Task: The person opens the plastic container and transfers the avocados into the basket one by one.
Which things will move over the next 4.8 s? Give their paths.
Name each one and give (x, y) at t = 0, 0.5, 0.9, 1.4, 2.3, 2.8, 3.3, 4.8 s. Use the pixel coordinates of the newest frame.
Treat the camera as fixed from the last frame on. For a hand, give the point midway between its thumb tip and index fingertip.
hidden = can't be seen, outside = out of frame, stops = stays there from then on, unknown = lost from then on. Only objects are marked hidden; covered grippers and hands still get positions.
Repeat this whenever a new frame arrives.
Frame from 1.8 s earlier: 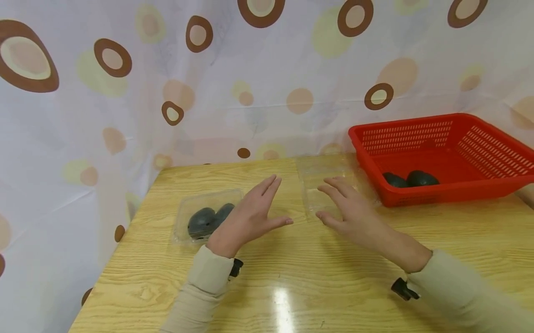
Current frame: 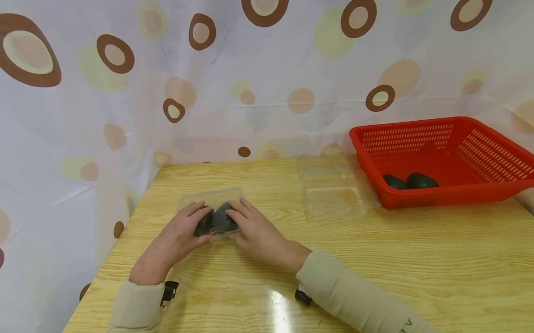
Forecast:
clear plastic clamshell container: (214, 214) (217, 215) (223, 218) (231, 218) (235, 219) (236, 218) (236, 220) (242, 219)
dark green avocado: (225, 217) (230, 217) (237, 219) (245, 221) (252, 221) stops
dark green avocado: (204, 222) (209, 225) (218, 228) hidden hidden hidden hidden (230, 234)
left hand: (220, 221) (228, 223) (236, 226) (243, 228) (250, 228) (254, 231) (257, 234) (245, 200)
right hand: (236, 221) (243, 221) (252, 222) (261, 224) (263, 222) (263, 215) (265, 210) (267, 209)

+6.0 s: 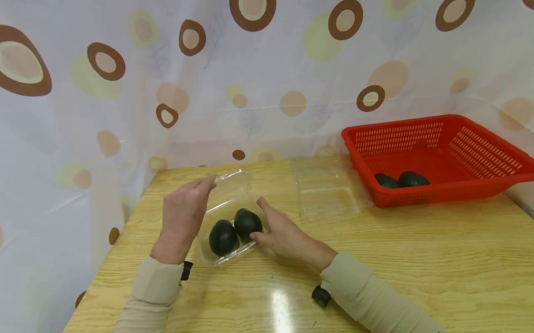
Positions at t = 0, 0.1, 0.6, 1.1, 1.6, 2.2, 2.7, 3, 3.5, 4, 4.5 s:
clear plastic clamshell container: (230, 219) (230, 219) (229, 219) (229, 219) (228, 220) (227, 218) (229, 217) (232, 216) (240, 214) (249, 212) (252, 210)
dark green avocado: (248, 224) (248, 224) (248, 224) (248, 224) (248, 224) (247, 223) (249, 223) (253, 222) (259, 220) (268, 218) (270, 216)
dark green avocado: (223, 238) (223, 238) (223, 238) (223, 238) (223, 238) (222, 237) (223, 236) (227, 235) (233, 233) (242, 228) (245, 227)
left hand: (222, 181) (223, 181) (216, 177) (209, 192) (213, 213) (225, 233) (227, 231) (231, 230) unknown
right hand: (261, 213) (261, 213) (261, 213) (260, 213) (259, 213) (254, 216) (257, 217) (260, 216) (267, 214) (274, 213) (272, 215)

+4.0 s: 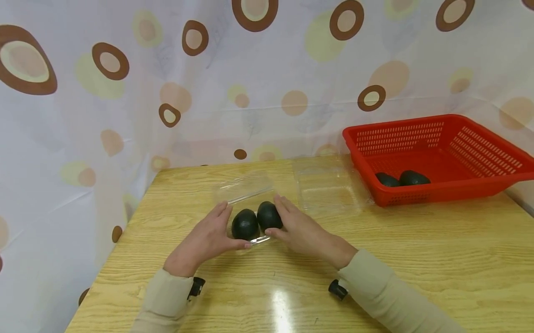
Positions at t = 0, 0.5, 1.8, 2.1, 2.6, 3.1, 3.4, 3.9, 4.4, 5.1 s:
dark green avocado: (270, 216) (271, 215) (264, 217) (265, 216) (268, 212) (275, 204) (282, 199) (297, 188) (318, 179) (351, 165)
right hand: (276, 211) (274, 213) (262, 218) (263, 216) (266, 210) (272, 204) (279, 198) (293, 187) (314, 175) (347, 160)

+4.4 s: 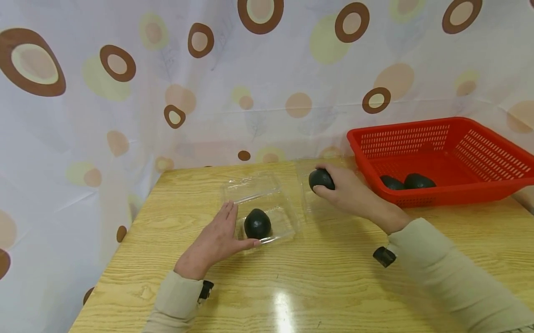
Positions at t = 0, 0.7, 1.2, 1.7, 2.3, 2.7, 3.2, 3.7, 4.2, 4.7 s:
dark green avocado: (322, 181) (355, 167) (381, 157) (398, 160) (402, 163) (401, 166) (396, 169) stops
right hand: (318, 177) (352, 162) (378, 152) (394, 154) (399, 163) (397, 165) (396, 166) (395, 165) (383, 155) (360, 155)

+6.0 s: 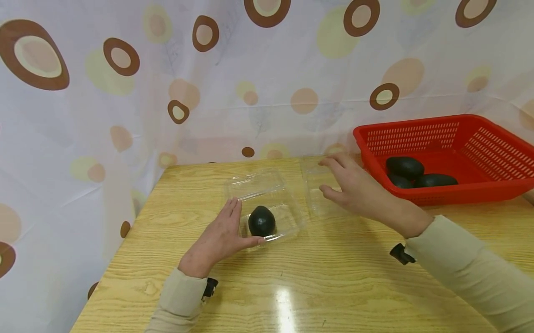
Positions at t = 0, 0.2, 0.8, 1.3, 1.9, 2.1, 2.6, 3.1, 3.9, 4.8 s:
right hand: (324, 175) (317, 179) (299, 190) (289, 196) (281, 204) (276, 208) (268, 217) (263, 218) stops

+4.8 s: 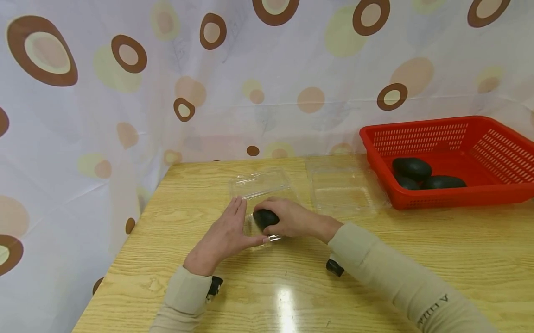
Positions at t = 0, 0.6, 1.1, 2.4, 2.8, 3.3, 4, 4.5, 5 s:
dark green avocado: (267, 219) (268, 217) (274, 213) (300, 201) (313, 195) (328, 189) (351, 181) (369, 170) (388, 161)
right hand: (265, 219) (266, 216) (273, 213) (296, 201) (308, 196) (323, 190) (344, 180) (361, 170) (378, 161)

